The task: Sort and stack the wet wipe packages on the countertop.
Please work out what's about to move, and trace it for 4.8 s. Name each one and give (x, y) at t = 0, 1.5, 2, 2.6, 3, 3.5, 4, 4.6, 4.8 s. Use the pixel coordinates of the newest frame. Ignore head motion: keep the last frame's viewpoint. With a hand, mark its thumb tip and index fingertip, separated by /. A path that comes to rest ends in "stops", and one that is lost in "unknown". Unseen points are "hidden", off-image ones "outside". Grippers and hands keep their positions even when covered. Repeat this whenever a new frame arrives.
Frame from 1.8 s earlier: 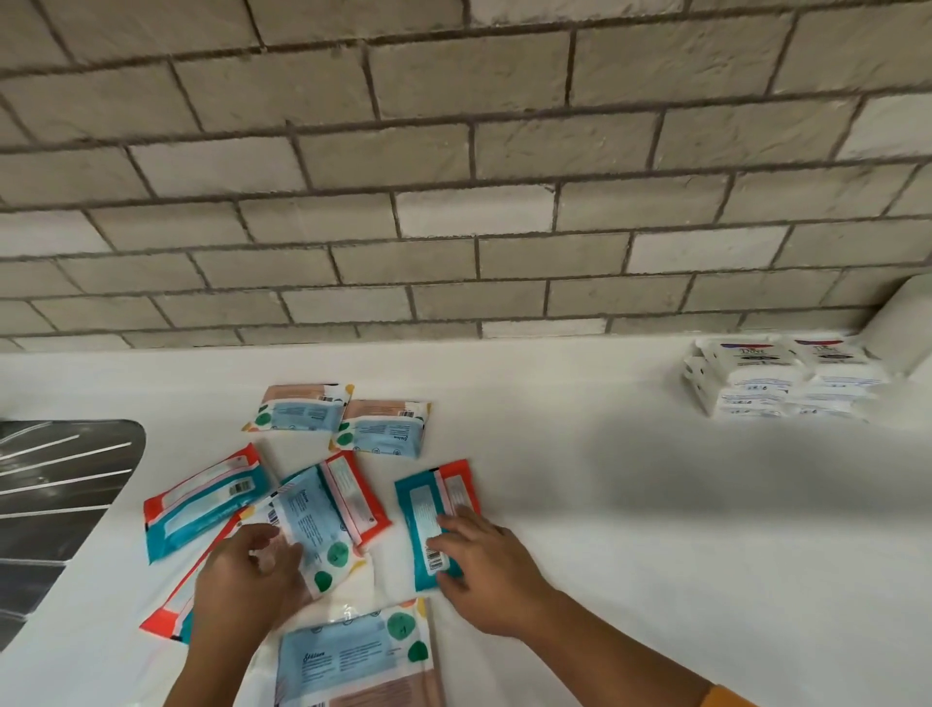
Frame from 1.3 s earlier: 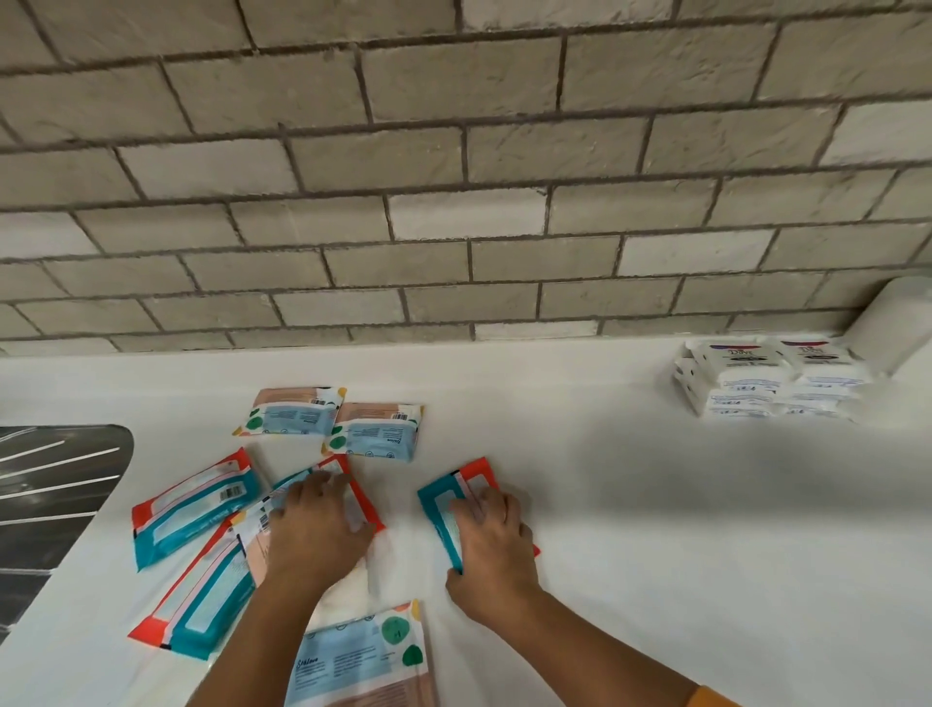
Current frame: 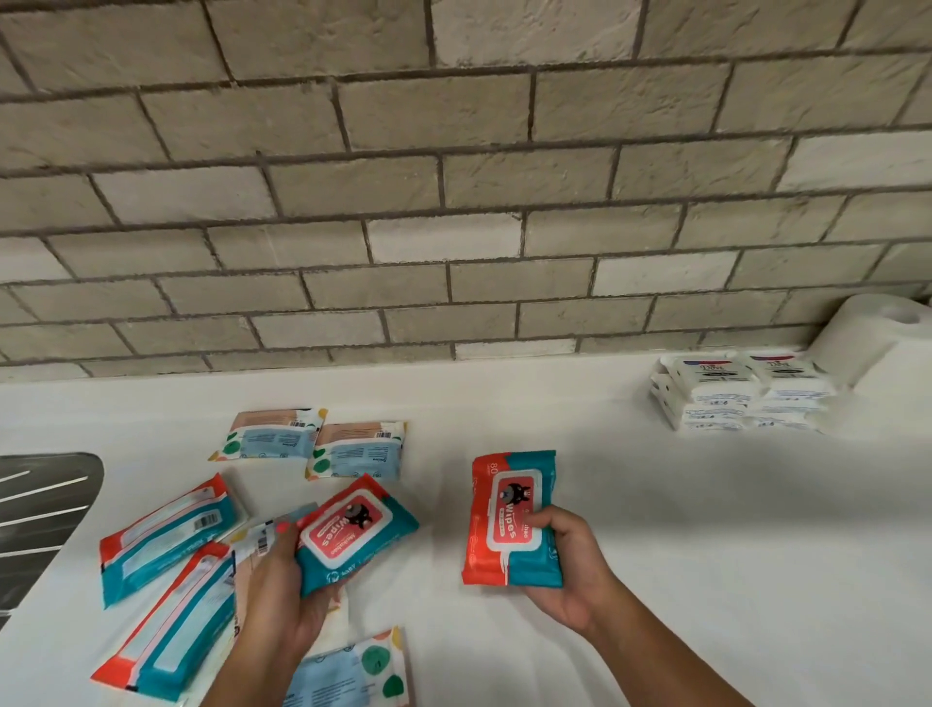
red and teal wipes pack: (511, 519) (538, 539) (509, 510) (593, 500) (592, 489) (577, 550) (590, 505) hidden hidden
red and teal wipes pack: (349, 531) (474, 523) (561, 508) (543, 518) (557, 551) (577, 506) (590, 478) (621, 409) (623, 404)
left hand: (290, 521)/(310, 514) (473, 533)/(464, 497) (592, 558)/(537, 497) (614, 545)/(596, 513) (558, 534)/(528, 554) (538, 481)/(536, 471) (568, 449)/(543, 448) (613, 397)/(584, 398) (612, 391)/(586, 396)
right hand: (521, 524)/(500, 503) (538, 523)/(523, 514) (622, 487)/(572, 485) (591, 523)/(593, 486) (596, 523)/(603, 487) (610, 486)/(602, 472) (615, 459)/(599, 461) (634, 409)/(645, 416) (643, 408)/(651, 417)

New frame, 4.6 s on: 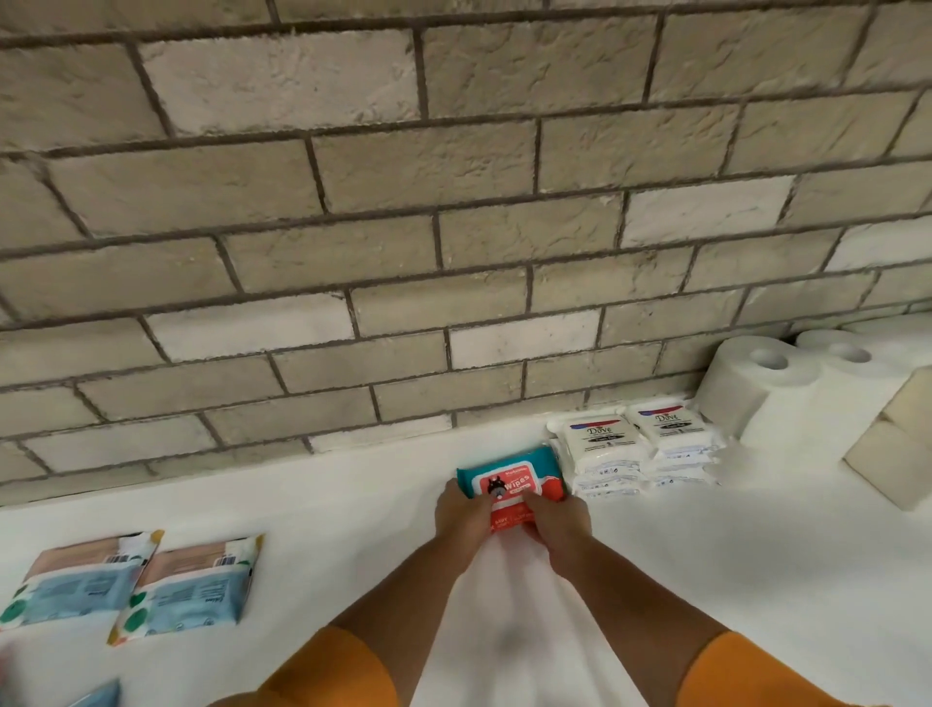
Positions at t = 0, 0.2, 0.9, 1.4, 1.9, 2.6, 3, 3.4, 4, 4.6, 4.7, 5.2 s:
left hand: (497, 479)/(470, 478) (495, 472)/(471, 477) (518, 493)/(460, 477) (525, 488)/(471, 473) (441, 554)/(444, 550) outside outside outside outside outside outside outside
right hand: (522, 488)/(538, 492) (533, 485)/(544, 493) (526, 504)/(534, 512) (545, 486)/(542, 509) (483, 578)/(471, 596) outside outside outside outside outside outside outside

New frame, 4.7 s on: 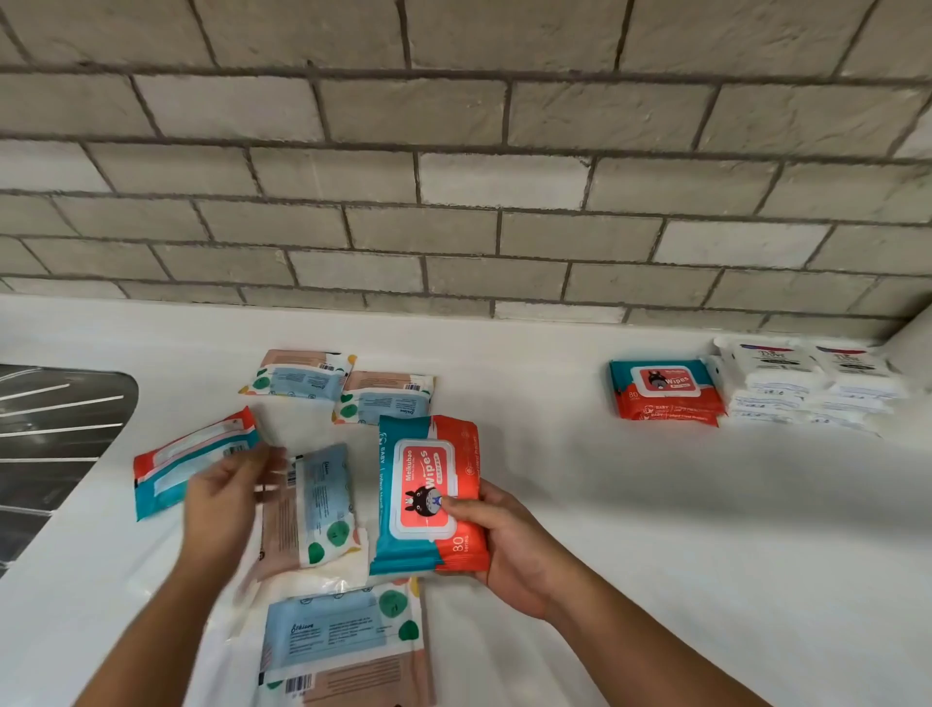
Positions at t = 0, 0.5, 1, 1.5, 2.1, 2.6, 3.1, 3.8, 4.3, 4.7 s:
red and teal wipes pack: (428, 494) (455, 499) (473, 496) (496, 477) (613, 454) (699, 412) (688, 380) (683, 397) hidden hidden
red and teal wipes pack: (194, 459) (211, 453) (201, 464) (238, 428) (461, 448) (549, 409) (590, 393) (663, 369) (676, 371) (680, 367)
left hand: (262, 449)/(281, 460) (223, 494)/(227, 428) (232, 486)/(200, 437) (289, 429)/(234, 405) (468, 407)/(502, 407) (557, 379)/(583, 374) (628, 396)/(617, 378) (657, 355)/(627, 346) (693, 373)/(643, 348) (687, 371)/(643, 347)
right hand: (435, 508)/(429, 484) (468, 511)/(448, 492) (489, 496)/(471, 487) (508, 483)/(495, 467) (610, 466)/(608, 444) (690, 415)/(688, 412) (677, 382)/(688, 384) (697, 394)/(690, 397) (704, 394)/(694, 394) (702, 385)/(703, 385)

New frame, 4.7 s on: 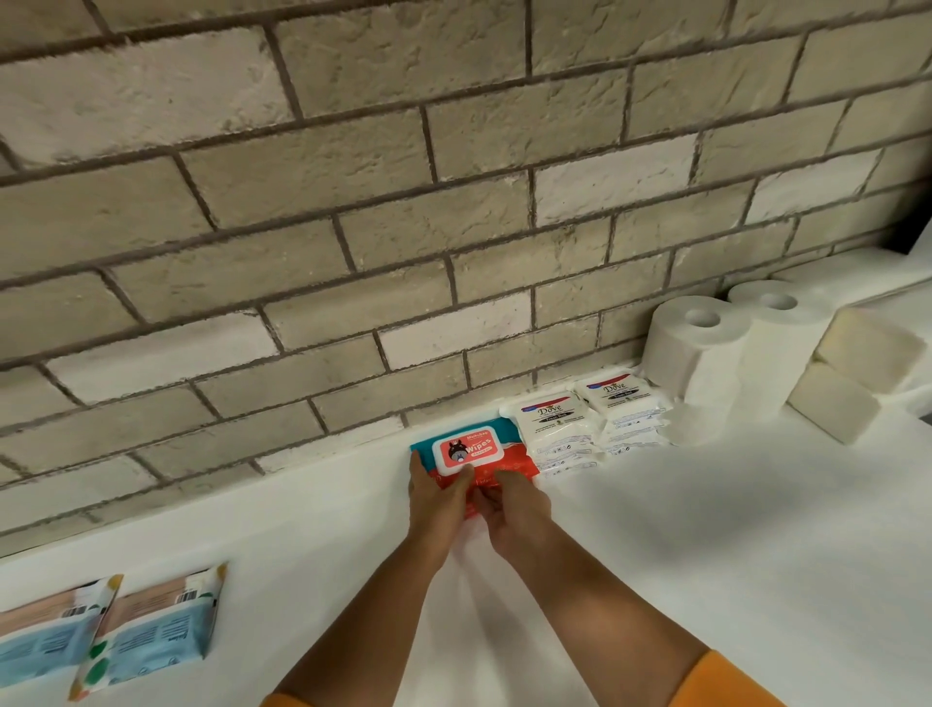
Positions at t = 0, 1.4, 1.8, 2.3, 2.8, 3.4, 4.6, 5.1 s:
pastel blue and peach wipes pack: outside outside outside outside outside outside outside (290, 611)
left hand: (471, 463)/(431, 446) (187, 684)/(198, 681) outside outside outside outside outside outside
right hand: (488, 473)/(496, 468) (282, 648)/(277, 653) outside outside outside outside (287, 694)/(304, 677) (303, 650)/(298, 640)

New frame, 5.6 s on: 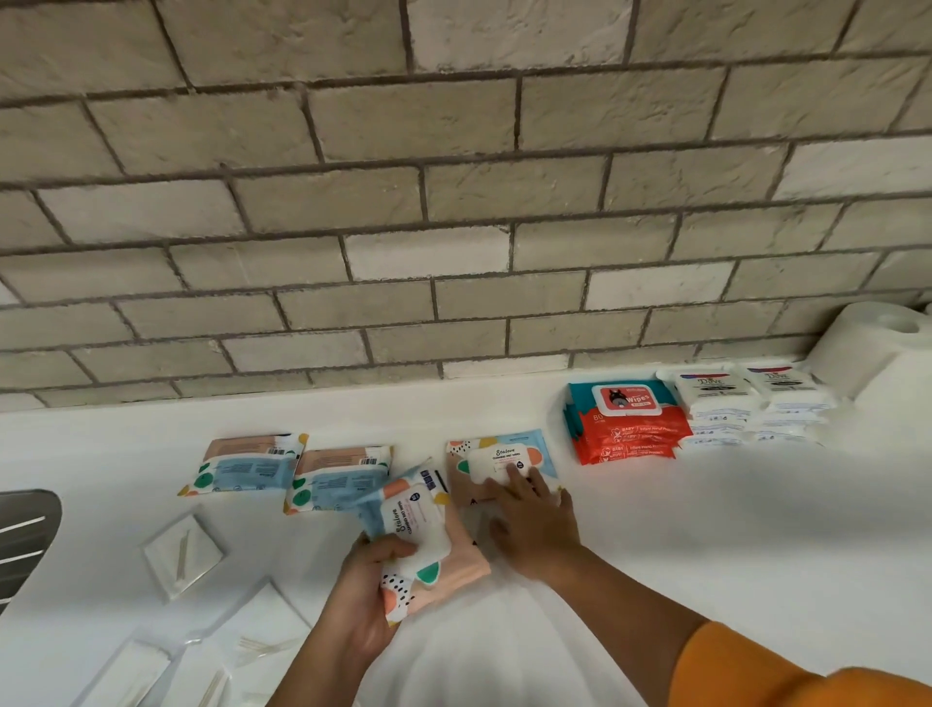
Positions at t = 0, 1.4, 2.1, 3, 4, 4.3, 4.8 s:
pastel blue and peach wipes pack: (419, 539) (515, 446) (532, 430) stops
pastel blue and peach wipes pack: (339, 478) (339, 478) (339, 478) (337, 478) (397, 509) (426, 518) (445, 535)
left hand: (419, 558)/(423, 520) (522, 480)/(487, 434) (532, 457)/(503, 415) (373, 514)/(381, 459) (397, 539)/(381, 517) (397, 524)/(436, 511) (355, 546)/(371, 539)
right hand: (494, 518)/(488, 485) (539, 535)/(527, 481) (553, 525)/(542, 478) (473, 516)/(472, 495) (453, 542)/(449, 529) (451, 519)/(439, 529) (476, 520)/(459, 522)

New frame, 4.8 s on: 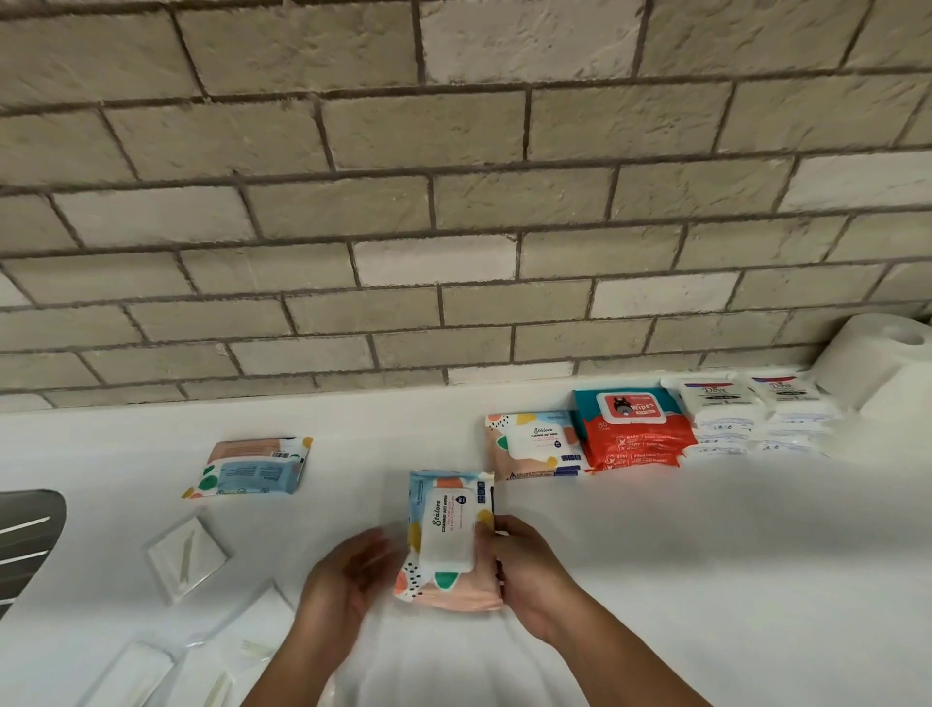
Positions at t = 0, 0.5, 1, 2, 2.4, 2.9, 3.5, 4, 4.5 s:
pastel blue and peach wipes pack: (450, 539) (473, 531) (491, 526) (501, 532) (501, 535) (500, 544) (510, 538) (500, 543) (520, 452)
pastel blue and peach wipes pack: (250, 466) (254, 463) (279, 465) (357, 536) (359, 510) (349, 502) (398, 522) (390, 556) (395, 511)
left hand: (359, 549)/(375, 542) (287, 455)/(285, 460) (312, 487)/(310, 496) (328, 539)/(355, 536) (345, 542)/(372, 517) (338, 518)/(380, 504) (375, 535)/(387, 513) (368, 542)/(391, 534) (381, 544)/(375, 510)
right hand: (481, 525)/(464, 526) (508, 537)/(483, 525) (520, 513)/(493, 512) (510, 543)/(512, 520) (513, 543)/(513, 513) (512, 566)/(502, 530) (537, 520)/(523, 507) (524, 530)/(515, 515) (529, 470)/(531, 446)

